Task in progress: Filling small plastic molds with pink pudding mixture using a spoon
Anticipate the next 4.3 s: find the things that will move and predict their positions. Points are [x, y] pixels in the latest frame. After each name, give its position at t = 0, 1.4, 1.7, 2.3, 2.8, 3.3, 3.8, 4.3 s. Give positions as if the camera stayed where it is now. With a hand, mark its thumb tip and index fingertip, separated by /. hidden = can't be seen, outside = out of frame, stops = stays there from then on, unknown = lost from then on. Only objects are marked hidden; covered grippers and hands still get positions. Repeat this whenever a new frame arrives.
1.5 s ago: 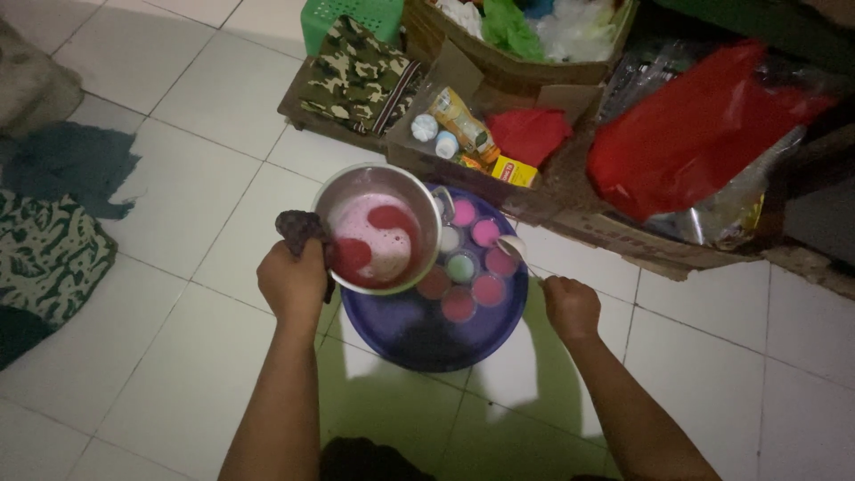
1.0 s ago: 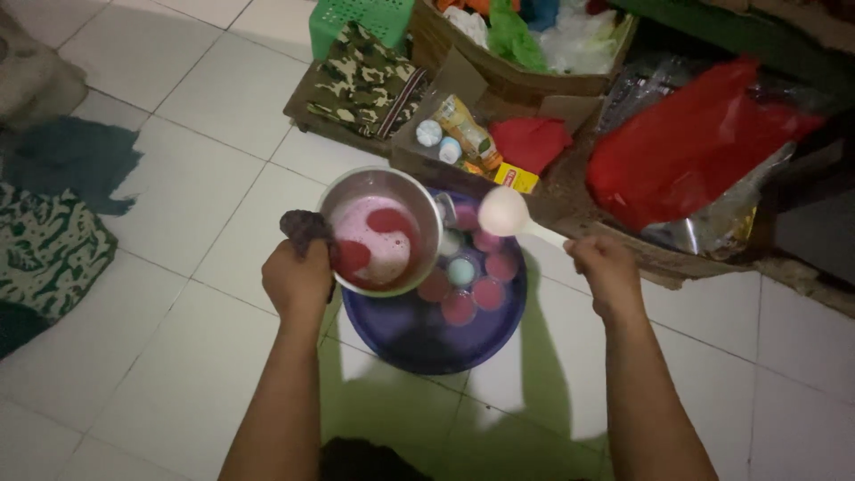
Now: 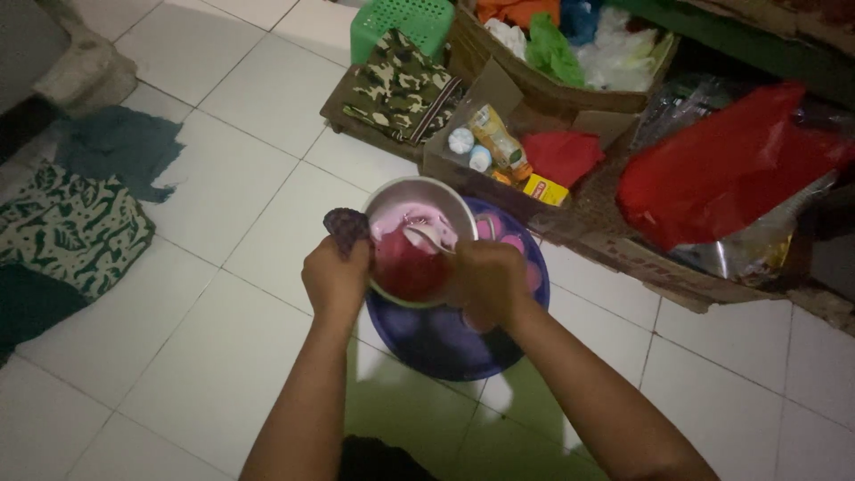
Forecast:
metal pot of pink pudding mixture: [418, 240] [412, 235] [409, 234] [400, 228] [390, 222] stops
white plastic spoon: [427, 240] [419, 258] [414, 270] [451, 253] [485, 256] [507, 283] stops
dark potholder cloth: [346, 227] [340, 222] [336, 221] [330, 226] [318, 224] stops
left hand: [365, 245]/[358, 258] [356, 240]/[350, 250] [353, 240]/[346, 250] [344, 244]/[338, 255] [330, 242]/[326, 253] stops
right hand: [458, 291]/[463, 276] [456, 291]/[457, 288] [457, 291]/[456, 293] [501, 277]/[499, 282] [532, 284]/[533, 283] [536, 309]/[542, 313] stops

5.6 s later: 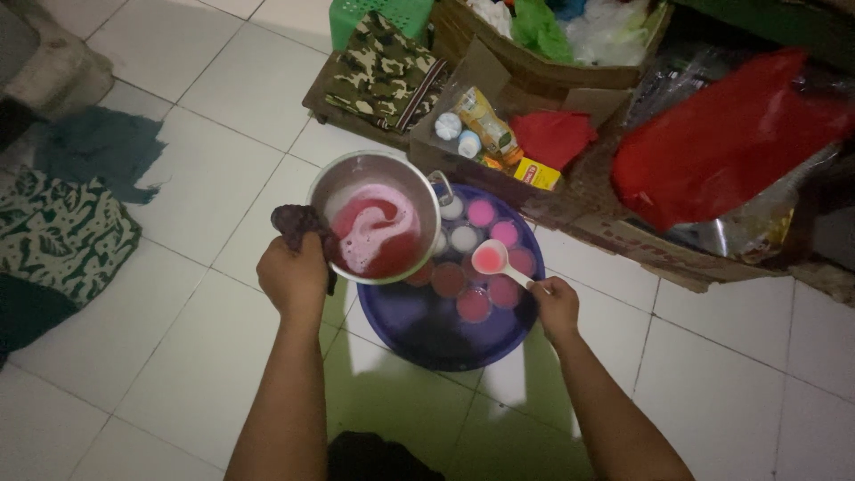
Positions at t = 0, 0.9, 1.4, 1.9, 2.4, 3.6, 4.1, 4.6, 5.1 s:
metal pot of pink pudding mixture: [374, 218] [371, 220] [363, 222] [381, 227] [377, 229] [354, 217] [346, 208] stops
white plastic spoon: [501, 265] [496, 231] [493, 225] [380, 268] [395, 235] [431, 231] [476, 231] [487, 234] [486, 232]
dark potholder cloth: [299, 223] [296, 226] [288, 228] [303, 226] [298, 226] [278, 228] [269, 227] stops
left hand: [309, 241]/[310, 254] [306, 243]/[307, 258] [299, 245]/[301, 256] [317, 241]/[315, 252] [316, 243]/[314, 255] [295, 245]/[292, 256] [284, 245]/[285, 253] stops
right hand: [528, 286]/[533, 289] [519, 251]/[525, 253] [520, 247]/[525, 249] [422, 264]/[405, 255] [442, 264]/[436, 259] [485, 247]/[486, 248] [512, 252]/[517, 252] stops

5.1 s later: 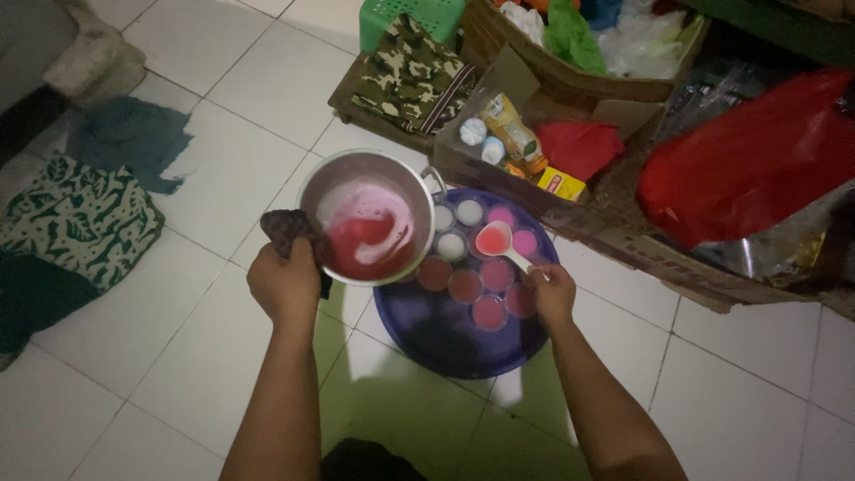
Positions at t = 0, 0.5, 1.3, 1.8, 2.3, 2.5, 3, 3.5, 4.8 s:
white plastic spoon: [505, 247] [498, 247] [481, 245] [479, 242] [479, 241] [480, 237] [442, 222] [379, 267] [399, 251]
left hand: [301, 250]/[305, 261] [300, 250]/[304, 260] [300, 250]/[303, 262] [296, 252]/[301, 267] [297, 253]/[300, 266] [295, 254]/[296, 265] [296, 252]/[297, 261] [321, 243]/[317, 253] [304, 243]/[302, 254]
right hand: [528, 273]/[533, 273] [523, 271]/[527, 273] [508, 264]/[513, 264] [503, 261]/[508, 261] [507, 259]/[511, 260] [511, 258]/[515, 265] [500, 239]/[500, 235] [413, 264]/[424, 264] [448, 269]/[444, 264]

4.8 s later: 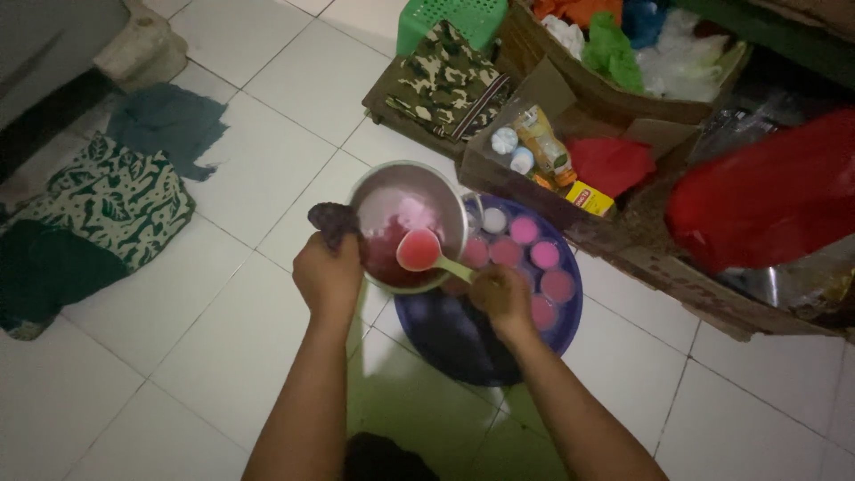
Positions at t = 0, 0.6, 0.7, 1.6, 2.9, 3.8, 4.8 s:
metal pot of pink pudding mixture: [407, 227] [388, 228] [386, 225] [373, 224] [376, 230] [379, 231] [386, 231]
white plastic spoon: [433, 258] [453, 245] [461, 243] [474, 248] [475, 248] [505, 233] [505, 216]
dark potholder cloth: [334, 222] [317, 231] [314, 230] [298, 237] [301, 240] [304, 239] [310, 236]
left hand: [351, 240]/[346, 249] [333, 245]/[329, 259] [329, 247]/[325, 260] [314, 258]/[310, 267] [316, 260]/[314, 273] [315, 258]/[314, 272] [324, 256]/[321, 269]
right hand: [480, 281]/[476, 276] [504, 265]/[501, 266] [510, 268]/[507, 269] [502, 268]/[505, 268] [501, 268]/[504, 267] [527, 250]/[532, 251] [525, 240]/[531, 241]

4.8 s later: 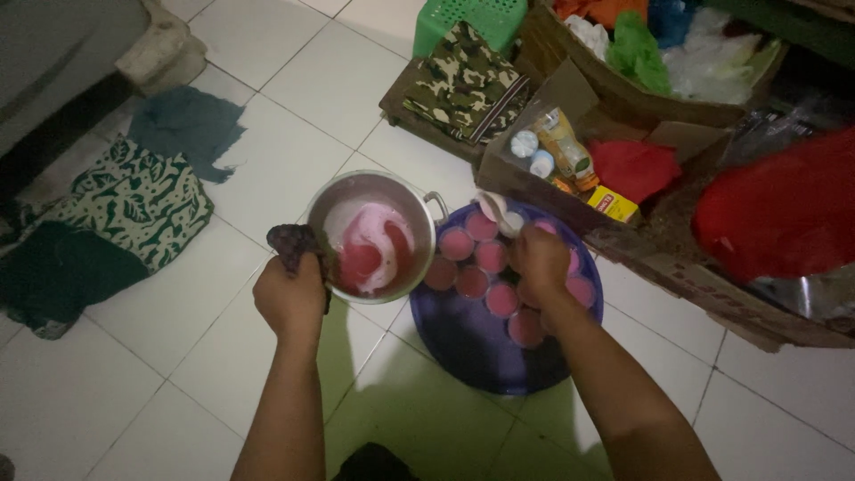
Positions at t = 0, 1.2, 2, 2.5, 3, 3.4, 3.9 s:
metal pot of pink pudding mixture: [370, 237] [397, 245] [392, 239] [366, 234] [368, 233] stops
white plastic spoon: [498, 216] [395, 272] [433, 268] [469, 255] [506, 227] [506, 227] [484, 236]
dark potholder cloth: [294, 243] [322, 234] [316, 233] [291, 237] [295, 235] stops
left hand: [308, 263]/[306, 275] [338, 254]/[333, 265] [331, 253]/[325, 264] [305, 253]/[302, 262] [306, 253]/[305, 266] [309, 252]/[309, 266] [313, 252]/[311, 266]
right hand: [519, 241]/[525, 242] [426, 279]/[434, 263] [473, 282]/[473, 277] [520, 271]/[520, 271] [529, 246]/[533, 249] [525, 244]/[531, 249] [510, 254]/[513, 255]

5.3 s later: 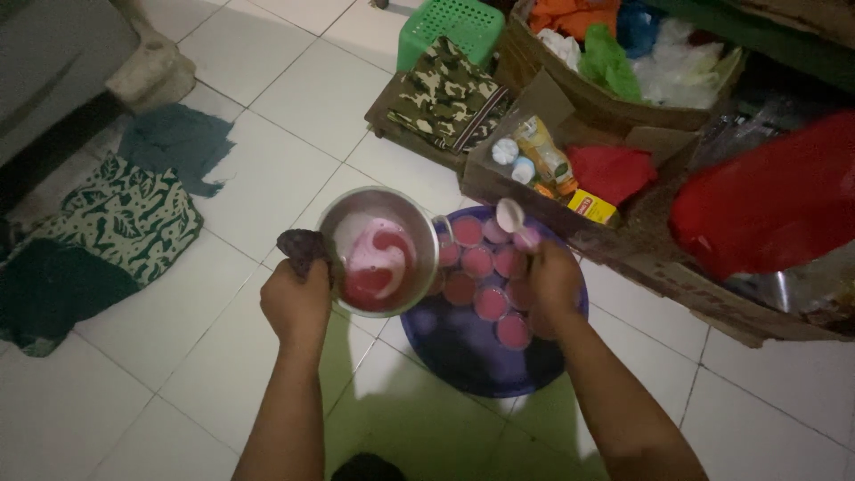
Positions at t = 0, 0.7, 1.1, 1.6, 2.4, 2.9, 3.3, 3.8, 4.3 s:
metal pot of pink pudding mixture: [377, 251] [399, 253] [395, 254] [394, 249] [380, 238] stops
white plastic spoon: [516, 223] [408, 247] [425, 257] [421, 279] [499, 256] [522, 231] [527, 232] stops
dark potholder cloth: [303, 247] [327, 240] [323, 241] [321, 240] [308, 243] stops
left hand: [317, 266]/[312, 277] [341, 259]/[334, 271] [338, 261]/[333, 273] [334, 259]/[330, 272] [324, 260]/[318, 271] [322, 262]/[320, 273] stops
right hand: [536, 253]/[539, 254] [430, 282]/[439, 270] [461, 284]/[465, 276] [468, 299]/[470, 293] [544, 283]/[543, 281] [546, 252]/[546, 253] stops

